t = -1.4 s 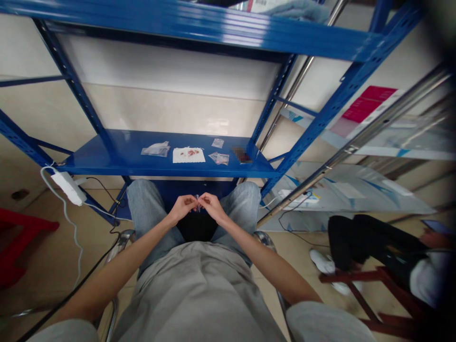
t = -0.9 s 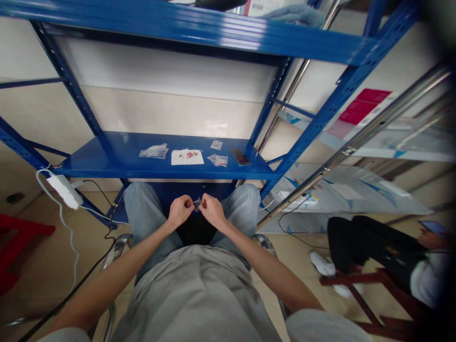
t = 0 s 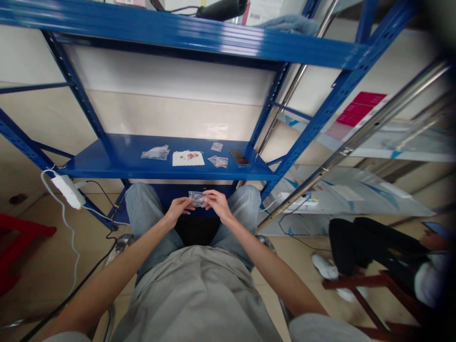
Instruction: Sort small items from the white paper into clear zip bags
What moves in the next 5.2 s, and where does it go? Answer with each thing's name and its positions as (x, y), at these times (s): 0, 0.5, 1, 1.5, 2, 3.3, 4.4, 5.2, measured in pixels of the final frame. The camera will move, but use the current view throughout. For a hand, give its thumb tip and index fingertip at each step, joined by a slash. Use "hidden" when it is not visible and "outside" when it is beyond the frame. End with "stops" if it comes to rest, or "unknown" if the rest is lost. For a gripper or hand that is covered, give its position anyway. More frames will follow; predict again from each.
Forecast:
small clear zip bag: (197, 199) (197, 195) (195, 196) (192, 194) (188, 183) hidden hidden hidden
left hand: (194, 199)/(194, 202) (191, 194)/(190, 195) (191, 194)/(193, 189) (190, 197)/(193, 197) (183, 182)/(186, 183) (189, 163)/(192, 154) (190, 164)/(192, 154) (189, 162)/(191, 151)
right hand: (204, 199)/(203, 194) (212, 189)/(211, 184) (204, 196)/(199, 198) (202, 195)/(197, 195) (197, 182)/(198, 189) (187, 144)/(187, 145) (185, 151)/(185, 150) (223, 160)/(221, 156)

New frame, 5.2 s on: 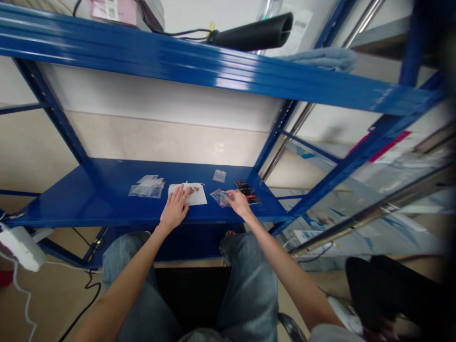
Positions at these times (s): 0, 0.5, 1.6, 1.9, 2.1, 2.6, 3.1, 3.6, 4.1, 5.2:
small clear zip bag: (224, 198) (229, 199) (195, 269) (195, 271) (196, 263) (192, 278) (198, 281) (197, 285) (197, 286) (198, 268)
left hand: (186, 203)/(189, 188) (192, 257)/(199, 240) (196, 282)/(199, 286) (195, 290)/(193, 288) (193, 275)/(187, 269) (194, 273)/(190, 274) (200, 282)/(197, 285) (200, 288)/(197, 290) (200, 286)/(197, 291) (187, 274)/(190, 273)
right hand: (227, 198)/(226, 193) (229, 215)/(225, 212) (207, 263)/(203, 260) (205, 275)/(203, 270) (207, 275)/(207, 269) (199, 283)/(199, 281) (198, 286)/(198, 282) (194, 294)/(197, 290) (199, 286)/(198, 288) (205, 273)/(200, 269)

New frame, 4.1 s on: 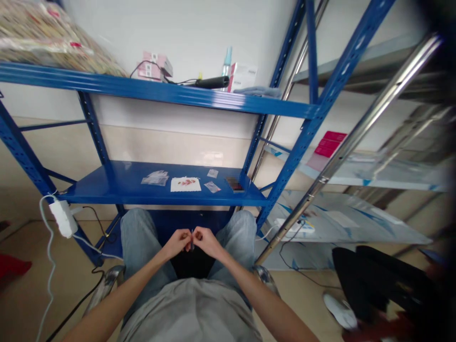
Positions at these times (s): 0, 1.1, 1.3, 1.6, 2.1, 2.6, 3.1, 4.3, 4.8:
small clear zip bag: (192, 241) (193, 227) (195, 222) (196, 224) (194, 223) stops
left hand: (194, 236)/(192, 241) (186, 225)/(187, 227) (182, 219)/(184, 217) (190, 228)/(192, 228) (189, 224)/(188, 223) (189, 226)/(190, 219) (188, 225)/(191, 224) (185, 223)/(188, 225) (187, 226)/(187, 226)
right hand: (194, 237)/(193, 238) (198, 226)/(195, 223) (202, 217)/(200, 216) (203, 219)/(201, 216) (207, 214)/(201, 211) (199, 221)/(194, 226) (199, 220)/(194, 222) (196, 221)/(191, 222) (195, 223)/(192, 224)

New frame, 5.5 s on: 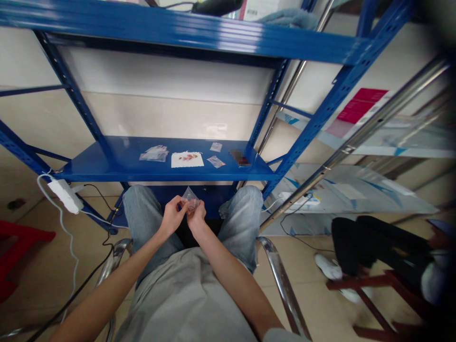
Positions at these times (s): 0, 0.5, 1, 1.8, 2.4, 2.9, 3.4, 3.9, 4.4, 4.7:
small clear zip bag: (190, 198) (151, 154) (155, 147) hidden hidden hidden hidden hidden hidden hidden
small clear zip bag: (216, 161) (216, 161) (216, 161) (216, 161) (216, 161) (217, 160) (198, 212) (198, 212) (195, 212) (196, 221)
left hand: (188, 203)/(188, 207) (156, 159)/(154, 161) (156, 147)/(149, 141) (196, 165)/(196, 156) (197, 165)/(200, 156) (193, 166)/(200, 156) (194, 209)/(194, 213) (195, 210)/(196, 212) (197, 209)/(197, 212) (199, 214)/(198, 216)
right hand: (200, 200)/(195, 203) (206, 166)/(208, 173) (200, 143)/(202, 144) (193, 142)/(191, 147) (201, 144)/(200, 143) (218, 160)/(218, 159) (200, 209)/(199, 211) (201, 210)/(198, 211) (197, 206)/(195, 208) (197, 212)/(195, 212)

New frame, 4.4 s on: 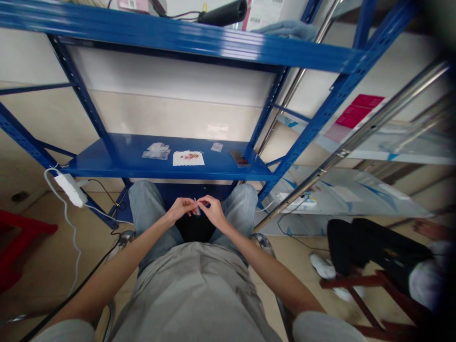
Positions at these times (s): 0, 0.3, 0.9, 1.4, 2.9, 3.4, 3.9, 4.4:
small clear zip bag: (196, 207) (196, 216) (197, 210) (199, 205) (194, 196) stops
left hand: (198, 205)/(197, 207) (200, 210)/(198, 212) (194, 212)/(193, 214) (195, 205)/(193, 206) (189, 197)/(194, 196) (189, 198)/(189, 199) (194, 204)/(194, 206) (191, 202)/(192, 205)

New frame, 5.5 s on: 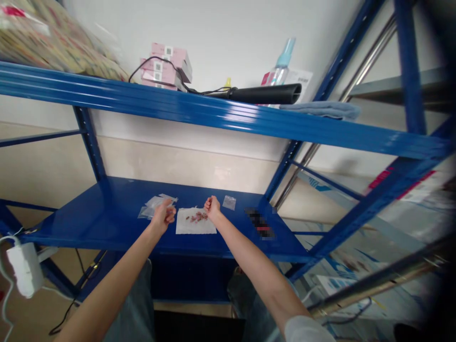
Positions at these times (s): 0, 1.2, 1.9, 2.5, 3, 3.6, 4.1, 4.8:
right hand: (210, 196)/(210, 199) (202, 194)/(199, 202) (213, 222)/(211, 220) (212, 219)/(207, 216) (210, 209)/(208, 208) (216, 218)/(217, 218) (207, 210)/(205, 213) (208, 209)/(207, 210)

